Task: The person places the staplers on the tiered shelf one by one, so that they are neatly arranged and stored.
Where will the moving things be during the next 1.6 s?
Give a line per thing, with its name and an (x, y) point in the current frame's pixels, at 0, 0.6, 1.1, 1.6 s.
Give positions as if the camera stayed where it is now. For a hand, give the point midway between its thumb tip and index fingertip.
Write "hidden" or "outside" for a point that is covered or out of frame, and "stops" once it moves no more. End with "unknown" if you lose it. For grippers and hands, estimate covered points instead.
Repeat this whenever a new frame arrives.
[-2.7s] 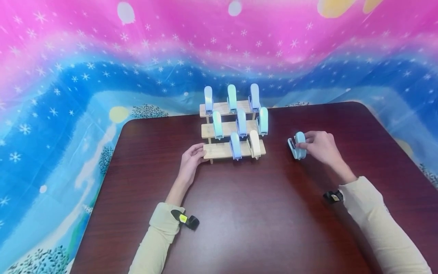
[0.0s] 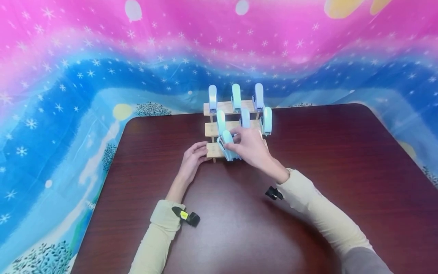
light blue stapler: (228, 145) (220, 149) stops
right hand: (228, 141) (220, 144) (219, 141) (220, 140)

